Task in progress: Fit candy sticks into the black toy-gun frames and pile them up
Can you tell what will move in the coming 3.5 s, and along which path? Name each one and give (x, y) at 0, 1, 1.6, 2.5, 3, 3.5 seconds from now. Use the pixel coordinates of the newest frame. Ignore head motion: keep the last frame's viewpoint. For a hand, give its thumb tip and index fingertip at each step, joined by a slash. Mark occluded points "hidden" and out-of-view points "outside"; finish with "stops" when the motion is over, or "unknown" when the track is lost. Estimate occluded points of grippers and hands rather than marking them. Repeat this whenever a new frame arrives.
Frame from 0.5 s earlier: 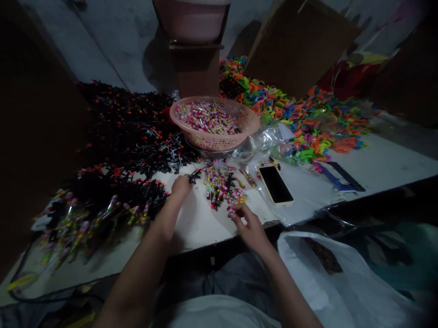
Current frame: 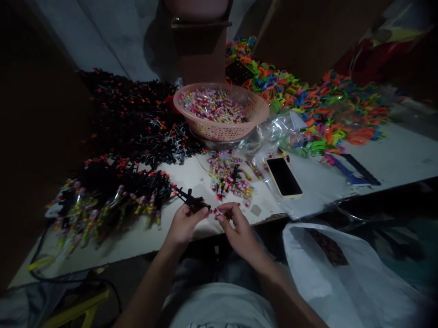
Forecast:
black toy-gun frame: (192, 200) (188, 221) (185, 224) hidden hidden hidden
colorful candy stick: (218, 212) (213, 228) (207, 225) hidden hidden hidden
left hand: (208, 209)/(203, 205) (209, 230)/(203, 223) (202, 224)/(205, 219) unknown
right hand: (220, 217)/(219, 211) (218, 232)/(214, 232) (208, 232)/(207, 228) (273, 175)/(293, 172) (257, 172)/(260, 169) (257, 170)/(256, 170)

